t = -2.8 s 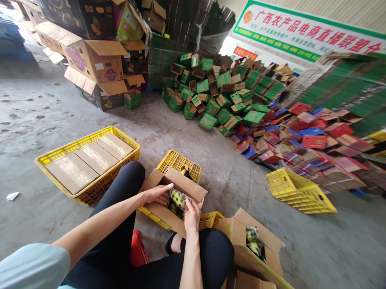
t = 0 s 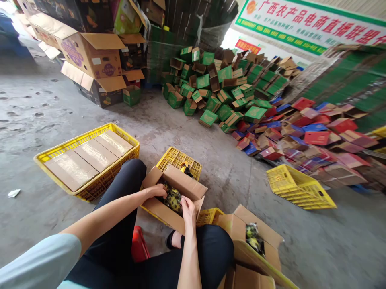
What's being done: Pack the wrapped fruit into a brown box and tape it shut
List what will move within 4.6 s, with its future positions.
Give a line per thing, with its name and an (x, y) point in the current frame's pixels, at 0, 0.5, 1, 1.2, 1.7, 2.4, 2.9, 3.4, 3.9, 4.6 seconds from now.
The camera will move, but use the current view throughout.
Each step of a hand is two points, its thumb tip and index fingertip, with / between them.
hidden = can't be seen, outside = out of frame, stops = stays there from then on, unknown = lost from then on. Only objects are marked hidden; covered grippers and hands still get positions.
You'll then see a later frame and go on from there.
right hand: (183, 198)/(180, 196) (183, 197)/(181, 196) (183, 197)/(180, 195) (182, 196)/(181, 194) (188, 194)/(185, 190) (185, 194)/(182, 193) (188, 194)/(186, 194) (185, 194)/(185, 188) (185, 193)/(183, 190) (181, 194)/(180, 189)

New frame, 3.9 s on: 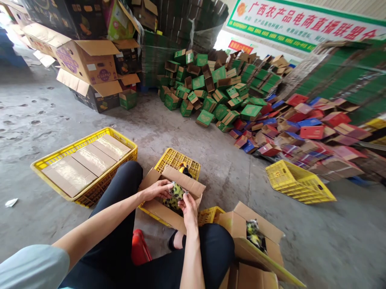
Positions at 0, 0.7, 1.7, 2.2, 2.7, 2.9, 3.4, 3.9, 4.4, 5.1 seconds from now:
plastic-wrapped green fruit pack: (176, 194) (174, 194) (173, 195) (175, 196) (176, 197) (177, 199) (176, 198) (176, 196) (174, 195) (170, 181)
right hand: (184, 193)/(181, 190) (179, 194)/(179, 189) (185, 193)/(183, 195) (187, 194)/(186, 196) (189, 194)/(187, 196) (190, 194)/(188, 196) (189, 193)/(187, 196) (188, 194)/(186, 196) (181, 194)/(182, 187) (186, 192)/(183, 187)

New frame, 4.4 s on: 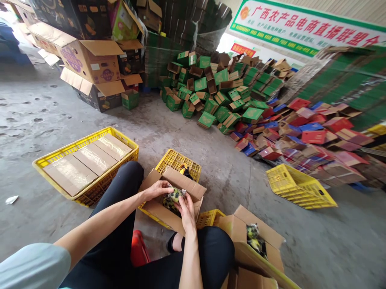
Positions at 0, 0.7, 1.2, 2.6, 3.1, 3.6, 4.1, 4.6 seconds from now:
plastic-wrapped green fruit pack: (175, 197) (171, 182) (170, 195) (179, 201) (175, 196) (171, 199) (175, 203) (177, 204)
left hand: (174, 190)/(172, 190) (172, 181)/(173, 182) (169, 193)/(170, 181) (157, 191)/(157, 193) (164, 196)/(164, 197) unknown
right hand: (182, 196)/(183, 189) (187, 194)/(184, 189) (180, 200)/(180, 191) (172, 204)/(168, 198) (163, 197)/(164, 195) (174, 196)/(171, 196) (181, 196)/(179, 197) (183, 192)/(182, 192)

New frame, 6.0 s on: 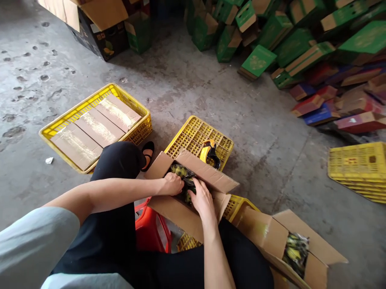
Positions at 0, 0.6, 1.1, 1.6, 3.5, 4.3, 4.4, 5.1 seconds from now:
plastic-wrapped green fruit pack: (187, 186) (191, 186) (194, 191) (193, 192) (189, 196) (191, 197) (192, 196) (194, 196)
right hand: (194, 187)/(193, 178) (185, 196)/(190, 193) (204, 194)/(200, 192) (199, 196)/(200, 188) (198, 201)/(196, 196) (205, 193)/(200, 190) (201, 194)/(199, 189) (200, 195)/(201, 184)

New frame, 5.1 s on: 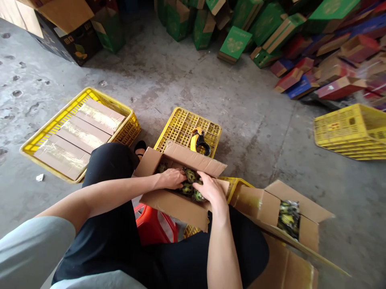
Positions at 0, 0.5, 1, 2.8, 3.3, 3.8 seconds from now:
open brown cardboard box: (182, 185) (182, 185) (182, 186) (181, 194) (179, 197) (179, 199)
plastic-wrapped green fruit pack: (190, 185) (194, 186) (193, 185) (192, 195) (186, 199) (185, 204)
left hand: (181, 186)/(181, 181) (179, 184)/(186, 177) (176, 184)/(179, 178) (181, 181)/(185, 185) stops
right hand: (195, 182)/(195, 172) (204, 178)/(201, 174) (204, 177)/(200, 174) (200, 187)/(197, 184) (192, 198)/(191, 200) (191, 203)/(187, 204)

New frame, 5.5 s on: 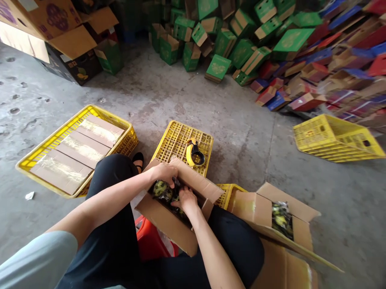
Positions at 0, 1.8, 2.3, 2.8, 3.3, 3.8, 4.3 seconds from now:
open brown cardboard box: (178, 203) (182, 200) (181, 202) (181, 196) (182, 195) (179, 187) (182, 182)
plastic-wrapped green fruit pack: (177, 200) (184, 199) (182, 200) (182, 195) (184, 195) (183, 190) (186, 182)
left hand: (171, 186)/(174, 180) (186, 181)/(180, 178) unknown
right hand: (172, 204)/(177, 188) (193, 198)/(197, 189) (199, 195)/(196, 192) (199, 190)/(194, 188) (192, 204)/(192, 190) (199, 201)/(196, 183) (198, 190)/(200, 178)

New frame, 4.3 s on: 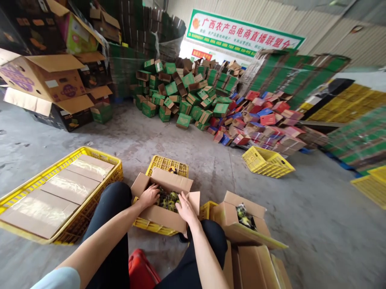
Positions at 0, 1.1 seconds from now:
right hand: (179, 203)/(179, 194) (183, 195)/(182, 192)

